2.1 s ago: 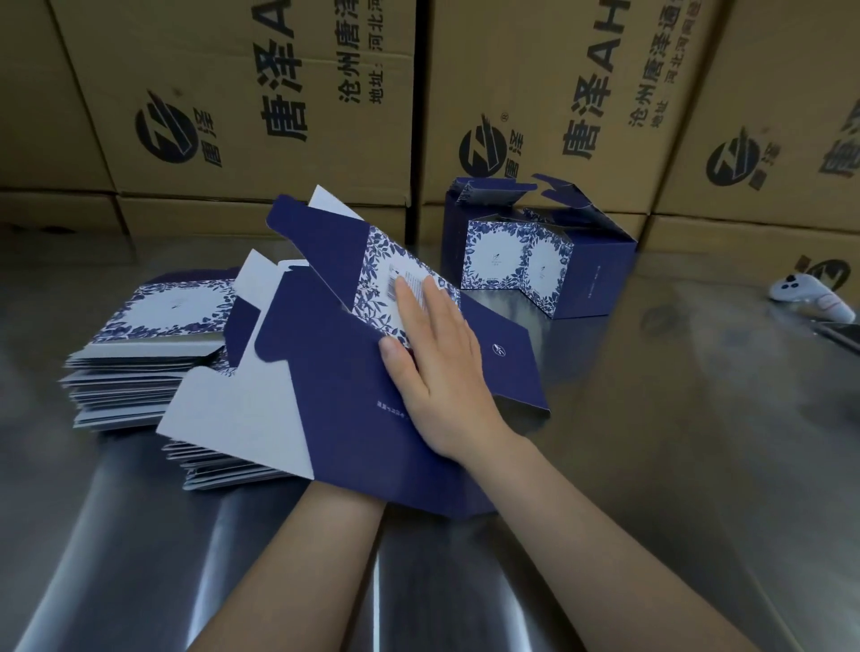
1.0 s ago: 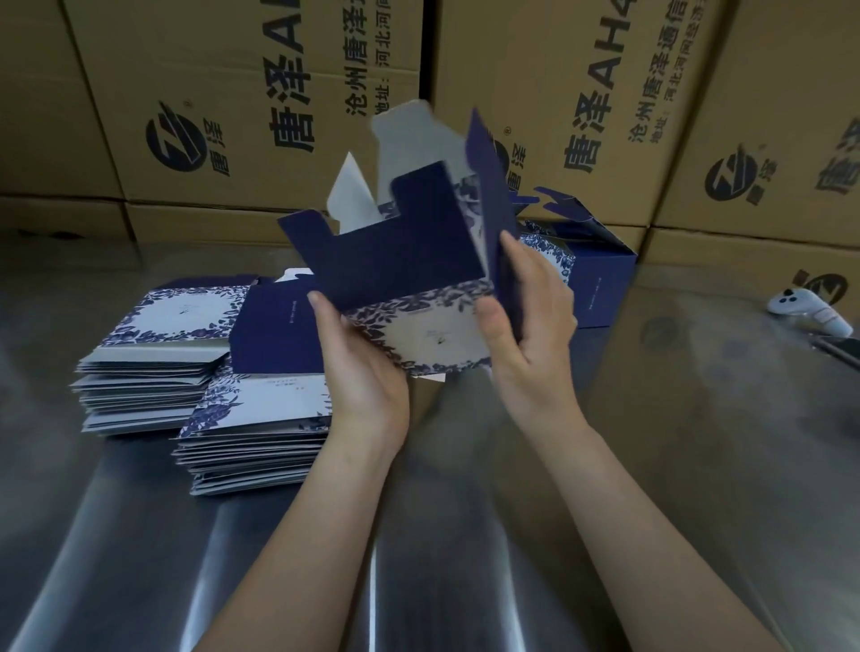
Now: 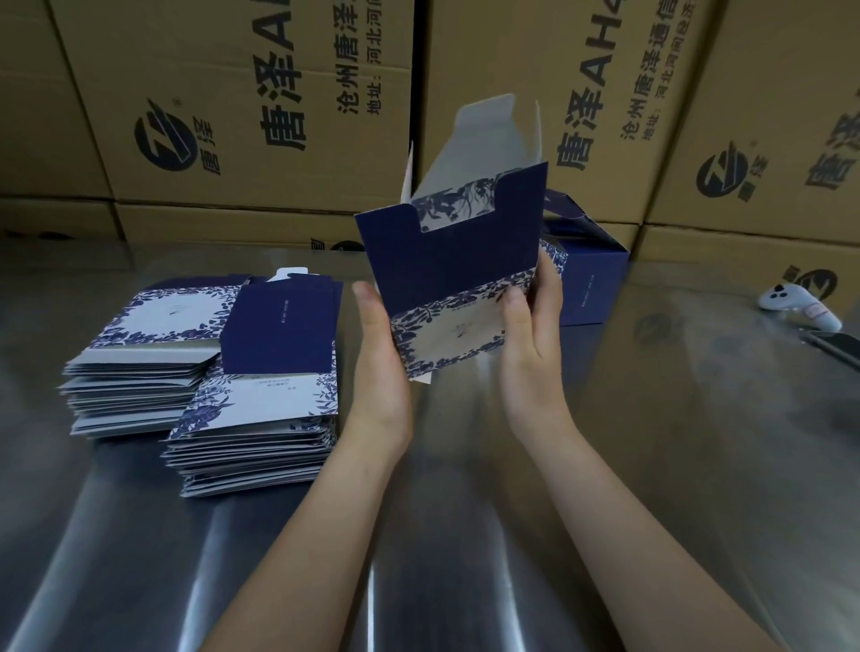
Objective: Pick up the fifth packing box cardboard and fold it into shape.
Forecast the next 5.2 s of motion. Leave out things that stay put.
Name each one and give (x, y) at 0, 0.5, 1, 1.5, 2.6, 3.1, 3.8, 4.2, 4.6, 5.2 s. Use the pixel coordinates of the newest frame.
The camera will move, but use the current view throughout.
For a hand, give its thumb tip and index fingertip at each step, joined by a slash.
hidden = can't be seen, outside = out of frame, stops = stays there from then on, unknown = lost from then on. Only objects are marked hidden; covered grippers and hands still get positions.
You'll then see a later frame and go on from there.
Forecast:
navy floral cardboard packing box: (457, 262) (450, 267) (446, 265) (447, 267) (475, 281) (468, 283) (454, 281) (443, 272) (445, 280) (449, 291)
left hand: (369, 275)/(440, 255) (343, 261)/(394, 245) (376, 261)/(397, 251) (379, 266)/(371, 246) (442, 312)/(453, 187) (441, 305)/(419, 202) (416, 291)/(375, 185) (388, 281)/(339, 202) (385, 289)/(356, 236) (384, 313)/(381, 253)
right hand: (512, 288)/(531, 239) (520, 286)/(503, 275) (517, 280)/(520, 251) (518, 291)/(517, 246) (559, 297)/(536, 260) (555, 295)/(532, 256) (538, 297)/(532, 260) (517, 293)/(520, 244) (507, 290)/(512, 251) (485, 336)/(502, 239)

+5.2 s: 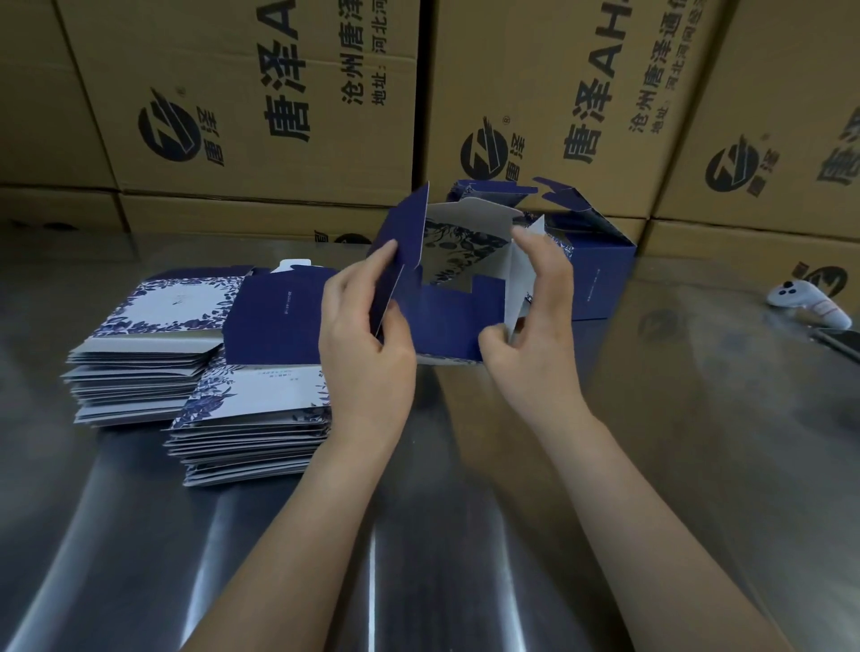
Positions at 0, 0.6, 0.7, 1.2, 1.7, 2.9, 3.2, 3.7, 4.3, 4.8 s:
navy floral cardboard packing box: (453, 282) (462, 291) (462, 294) (461, 297) (457, 302) stops
left hand: (387, 304)/(384, 243) (399, 322)/(426, 264) (407, 324)/(432, 268) (401, 315)/(419, 278) (401, 315)/(421, 278) (415, 306)/(388, 268) (408, 308)/(386, 271) (412, 304)/(390, 262) (412, 305)/(389, 262) (441, 303)/(401, 260)
right hand: (489, 329)/(507, 230) (532, 284)/(520, 227) (534, 284)/(518, 228) (544, 302)/(514, 237) (529, 289)/(513, 236) (503, 290)/(529, 259) (502, 292)/(518, 260) (510, 286)/(513, 242) (495, 286)/(501, 256) (476, 300)/(505, 247)

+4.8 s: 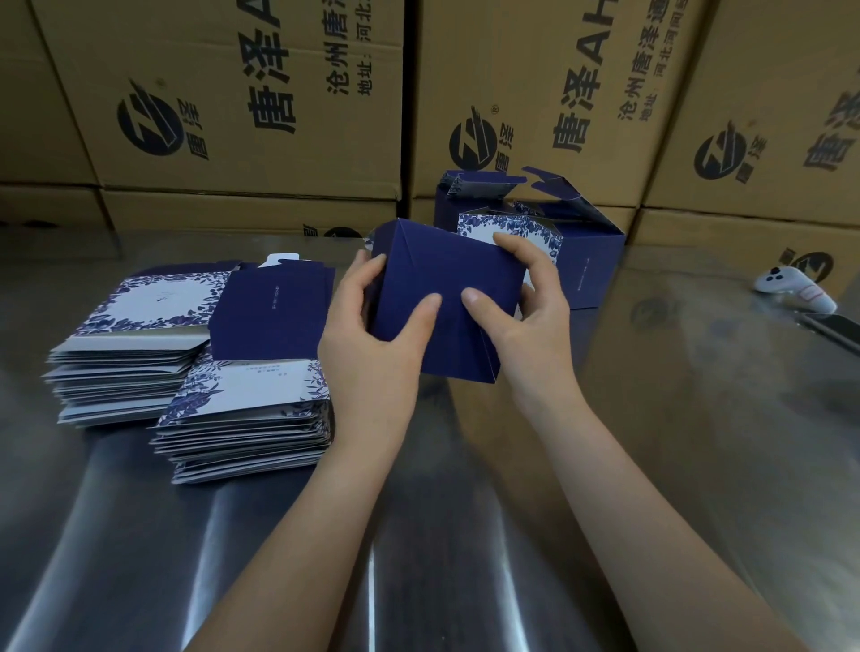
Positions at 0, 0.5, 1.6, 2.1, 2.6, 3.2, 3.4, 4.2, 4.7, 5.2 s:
navy floral cardboard packing box: (447, 297) (448, 303) (441, 299) (443, 296) (431, 292) (435, 308) (434, 312) (437, 301) (452, 273) (441, 262)
left hand: (428, 294)/(387, 251) (430, 309)/(394, 261) (436, 322)/(404, 275) (438, 317)/(403, 265) (407, 293)/(354, 250) (411, 303)/(351, 236) (409, 303)/(350, 238) (413, 299)/(352, 223) (428, 304)/(389, 227) (406, 311)/(430, 272)
right hand: (465, 291)/(492, 237) (494, 265)/(495, 254) (477, 276)/(486, 256) (473, 275)/(486, 240) (442, 301)/(499, 222) (440, 308)/(503, 238) (441, 309)/(503, 245) (444, 305)/(503, 239) (441, 290)/(535, 217) (466, 282)/(526, 244)

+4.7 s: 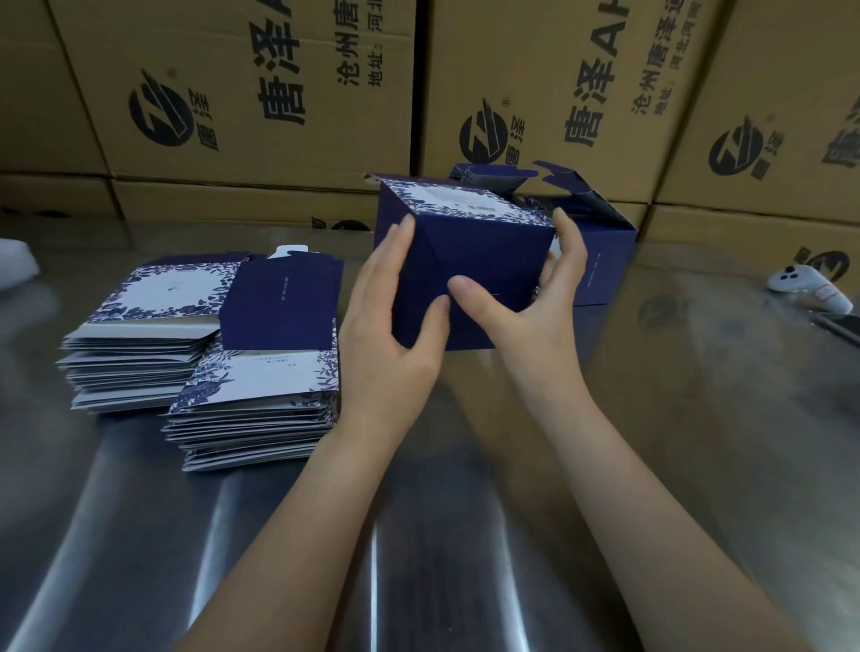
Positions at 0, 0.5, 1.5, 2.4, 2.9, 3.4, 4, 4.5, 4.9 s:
navy floral cardboard packing box: (464, 265) (452, 254) (420, 258) (444, 264) (449, 266) (451, 282) (439, 292) stops
left hand: (439, 296)/(401, 218) (417, 303)/(442, 263) (364, 278)/(374, 266) (379, 299)/(359, 258) (390, 319)/(378, 277) (391, 333)/(384, 284) (384, 328)/(379, 285) stops
right hand: (452, 282)/(548, 209) (478, 274)/(538, 237) (506, 296)/(483, 293) (514, 292)/(479, 272) (442, 312)/(432, 273) (397, 330)/(407, 341) (399, 324)/(408, 338) (396, 325)/(406, 338) (389, 326)/(396, 338)

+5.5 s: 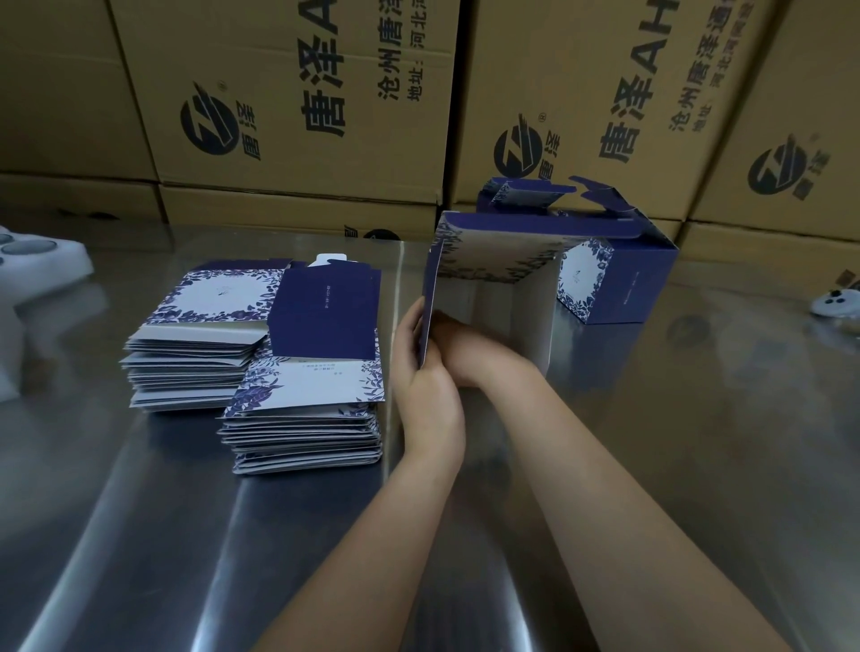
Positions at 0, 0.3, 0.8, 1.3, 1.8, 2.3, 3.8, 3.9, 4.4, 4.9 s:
navy floral cardboard packing box: (493, 298) (485, 293) (475, 278) (472, 278) (484, 277) (483, 279) (493, 305) (493, 306) (494, 306) (494, 315)
left hand: (429, 346)/(426, 301) (427, 343)/(418, 295) (428, 332)/(416, 289) (426, 318)/(397, 281) (466, 283)/(421, 255) (444, 295)/(431, 268) (433, 290)/(436, 295) (434, 291)/(438, 296) (433, 296)/(438, 292) (429, 281)/(436, 275)
right hand: (419, 349)/(420, 334) (422, 329)/(424, 341) (529, 295)/(476, 266) (545, 292)/(551, 265) (534, 297)/(520, 288) (537, 296)/(536, 282) (553, 291)/(546, 269) (556, 295)/(552, 269) (553, 296)/(551, 276) (559, 289)/(536, 338)

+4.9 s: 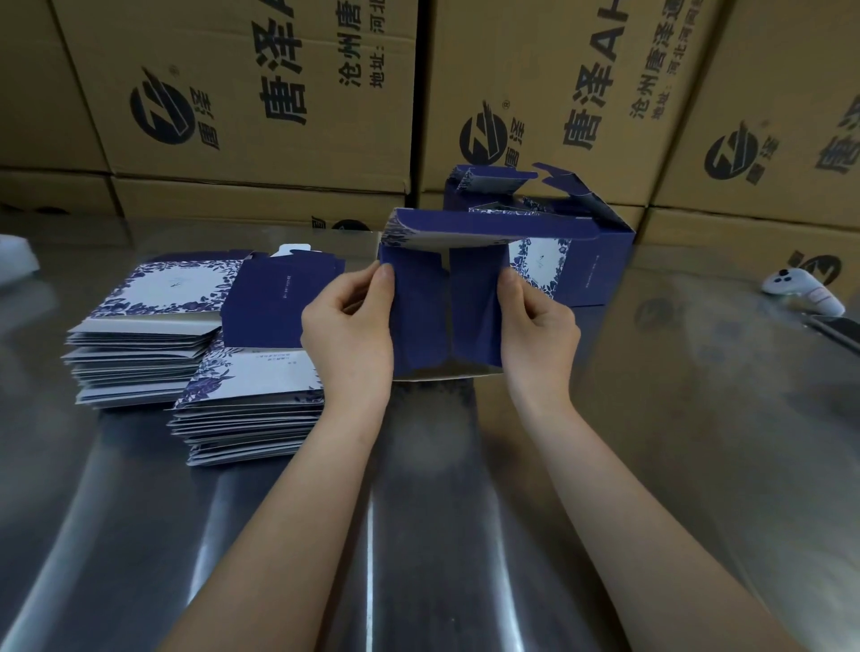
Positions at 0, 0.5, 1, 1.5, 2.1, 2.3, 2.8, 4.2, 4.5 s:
navy floral cardboard packing box: (447, 297) (447, 294) (443, 282) (458, 288) (452, 303) (450, 309) (440, 324) (440, 333) (442, 333)
left hand: (382, 265)/(388, 259) (382, 268)/(386, 252) (389, 292)/(376, 252) (405, 283)/(409, 236) (405, 288)/(411, 248) (399, 288)/(400, 248) (386, 287)/(381, 219) (399, 274)/(418, 260) (439, 304)/(412, 263)
right hand: (511, 270)/(487, 319) (509, 274)/(480, 289) (499, 290)/(506, 252) (510, 280)/(518, 232) (502, 279)/(517, 232) (502, 280)/(511, 240) (495, 282)/(488, 258) (515, 272)/(480, 262) (510, 274)/(480, 273)

